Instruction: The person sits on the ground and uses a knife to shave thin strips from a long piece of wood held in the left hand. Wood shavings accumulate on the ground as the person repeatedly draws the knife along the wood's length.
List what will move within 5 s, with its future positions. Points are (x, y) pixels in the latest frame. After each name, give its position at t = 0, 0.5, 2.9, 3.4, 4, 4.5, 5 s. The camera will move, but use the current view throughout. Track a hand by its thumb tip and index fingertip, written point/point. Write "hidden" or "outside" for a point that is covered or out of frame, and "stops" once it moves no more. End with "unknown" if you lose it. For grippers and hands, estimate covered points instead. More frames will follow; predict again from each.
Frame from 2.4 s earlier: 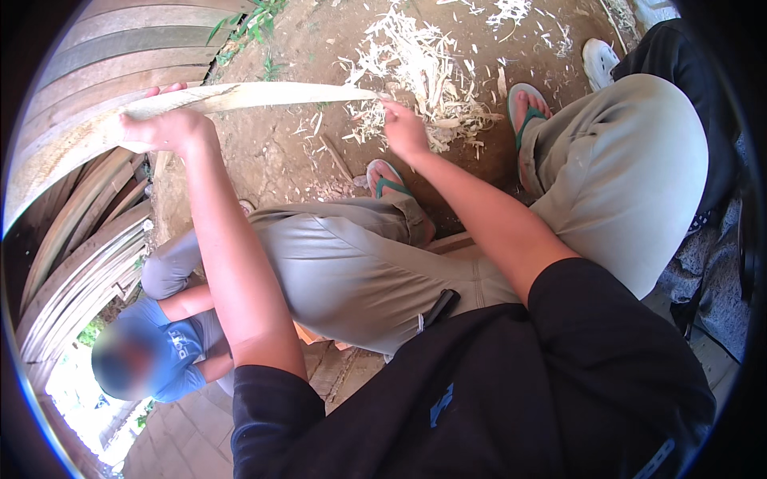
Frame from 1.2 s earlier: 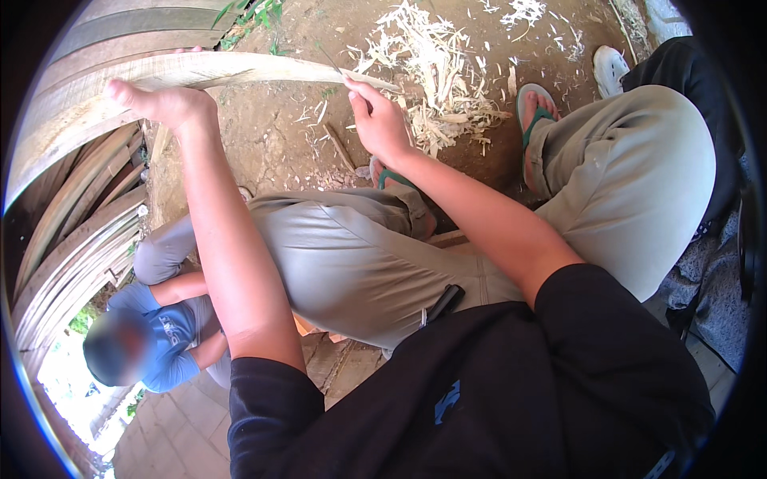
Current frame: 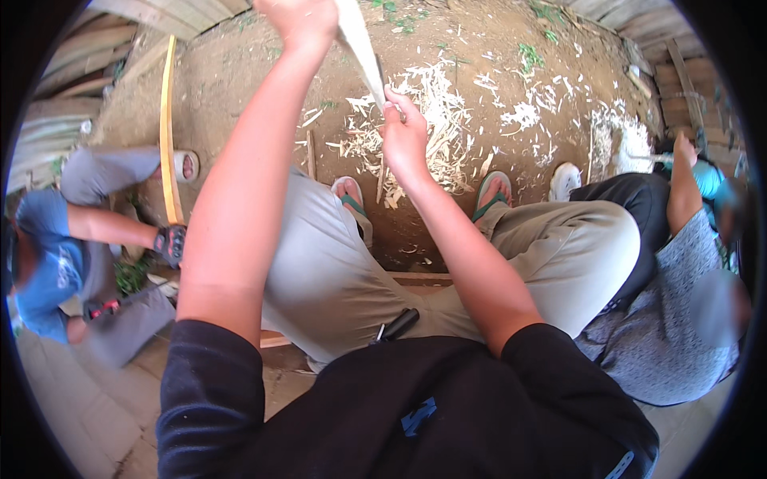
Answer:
long pale tapered piece of wood: (357, 36) (364, 47) hidden hidden (379, 68) (371, 43) (369, 46)
thin-bladed knife: (386, 91) (438, 103) (419, 97) (413, 104) (409, 103) (396, 80) (398, 79)
right hand: (389, 108)/(385, 96) (447, 113)/(443, 98) (419, 97)/(429, 96) (414, 101)/(422, 102) (412, 104)/(422, 105) (405, 85)/(412, 83) (406, 78)/(414, 76)

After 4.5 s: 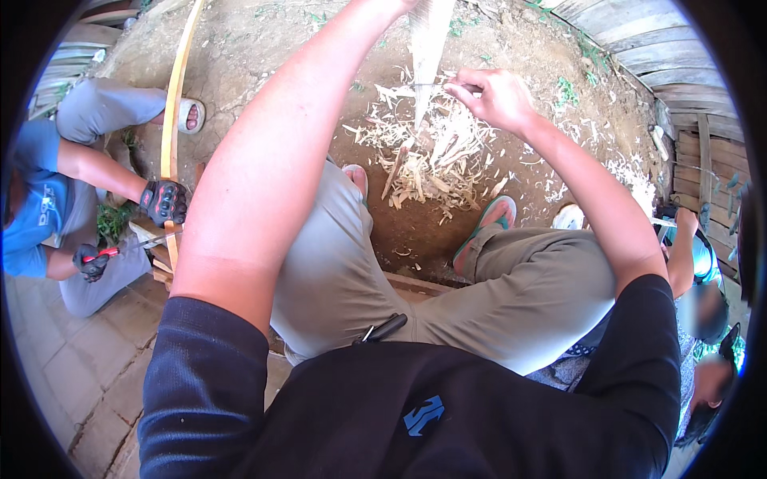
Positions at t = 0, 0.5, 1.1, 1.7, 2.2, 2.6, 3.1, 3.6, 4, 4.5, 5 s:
thin-bladed knife: (441, 85) (444, 85) (451, 79) (446, 70) (443, 67) (441, 77) (442, 69) (454, 76) (467, 70) (446, 79) (455, 92)
right hand: (449, 93)/(455, 93) (453, 88)/(460, 87) (458, 86)/(461, 86) (455, 76)/(464, 78) (455, 75)/(465, 74) (457, 78)/(466, 80) (456, 72)/(470, 78) (470, 77)/(480, 81) (480, 73)/(497, 80) (457, 77)/(474, 81) (474, 93)/(485, 97)

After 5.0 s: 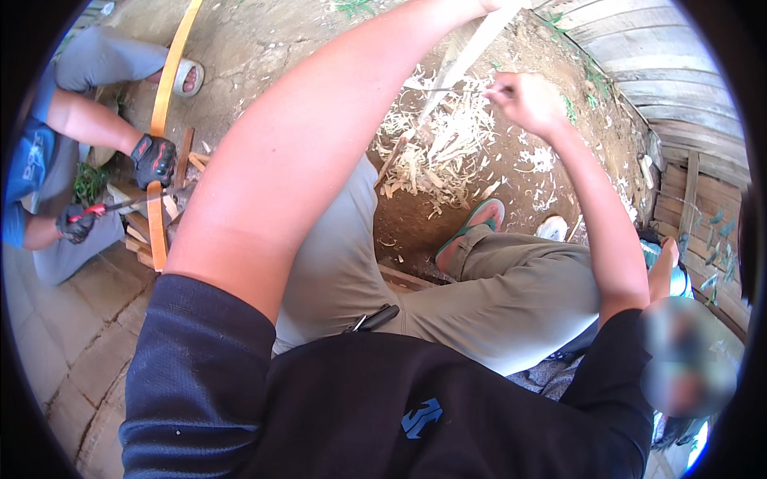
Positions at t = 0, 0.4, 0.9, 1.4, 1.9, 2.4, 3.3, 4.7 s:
long pale tapered piece of wood: (467, 50) (466, 55) (471, 55) (484, 56) (473, 58) stops
thin-bladed knife: (470, 90) (467, 101) (493, 80) (514, 78) (476, 84) (524, 76) (509, 85) (508, 82)
right hand: (490, 95)/(498, 100) (480, 102)/(490, 107) (512, 88)/(519, 92) (526, 83)/(534, 82) (495, 87)/(509, 90) (546, 80)/(564, 93) (533, 86)/(549, 95) (529, 84)/(544, 94)

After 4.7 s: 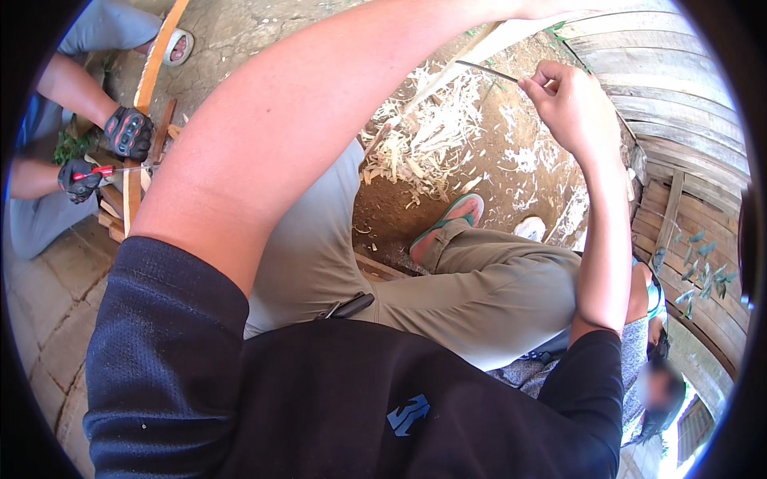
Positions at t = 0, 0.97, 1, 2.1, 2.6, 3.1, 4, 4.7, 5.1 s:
long pale tapered piece of wood: (477, 48) (464, 53) (465, 53) (453, 58) (456, 60) (453, 58) (449, 57) (452, 52) (455, 53)
thin-bladed knife: (506, 77) (505, 72) (502, 71) (488, 66) (499, 77) (477, 77) (484, 66) (474, 76) (501, 78)
right hand: (528, 82)/(541, 93) (520, 76)/(535, 85) (517, 75)/(532, 85) (500, 74)/(511, 81) (510, 82)/(518, 87) (488, 83)/(500, 89) (495, 71)/(508, 82) (485, 73)/(498, 84) (514, 82)/(521, 88)

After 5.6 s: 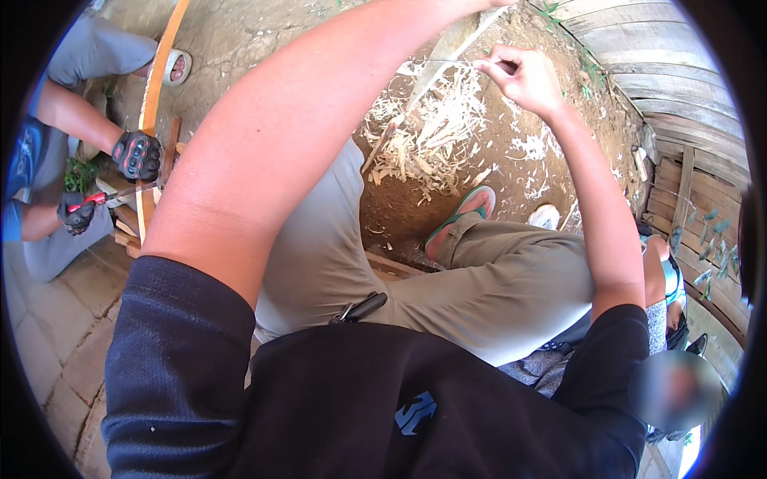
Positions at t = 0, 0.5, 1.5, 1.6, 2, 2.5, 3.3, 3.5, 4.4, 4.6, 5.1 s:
long pale tapered piece of wood: (452, 46) (445, 44) (448, 48) (442, 48) (449, 48) (444, 48) (441, 46) (440, 45) (445, 35) (446, 41) (439, 33)
thin-bladed knife: (469, 62) (476, 59) (474, 66) (488, 65) (466, 77) (463, 80) (452, 74) (468, 66) (451, 62) (482, 59) (463, 59)
right hand: (481, 65)/(494, 72) (487, 62)/(500, 71) (486, 68)/(502, 77) (500, 67)/(512, 75) (478, 78)/(493, 86) (475, 80)/(487, 90) (462, 75)/(476, 84) (478, 67)/(487, 76) (463, 64)/(477, 70) (489, 63)/(506, 74) (472, 60)/(485, 70)

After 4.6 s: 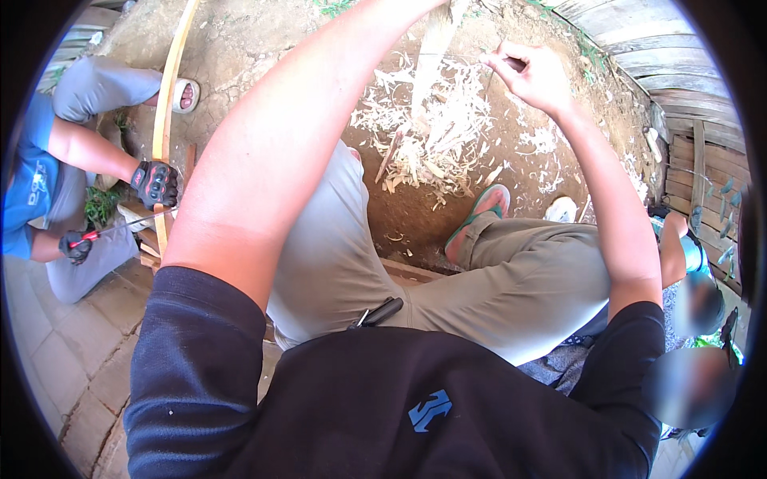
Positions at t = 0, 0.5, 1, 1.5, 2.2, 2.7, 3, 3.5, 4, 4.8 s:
long pale tapered piece of wood: (435, 44) (427, 37) (432, 43) (427, 41) (438, 34) (445, 39) (443, 42) (445, 34) (440, 18) (445, 17)
thin-bladed knife: (473, 56) (455, 59) (455, 61) (430, 50) (443, 65) (443, 71) (470, 56) (472, 52) (456, 55) (448, 67)
right hand: (481, 59)/(499, 68) (464, 59)/(479, 67) (466, 61)/(482, 66) (453, 57)/(463, 60) (463, 64)/(479, 72) (463, 70)/(478, 75) (490, 62)/(503, 67) (494, 55)/(513, 63) (478, 56)/(489, 60) (467, 63)/(478, 66)

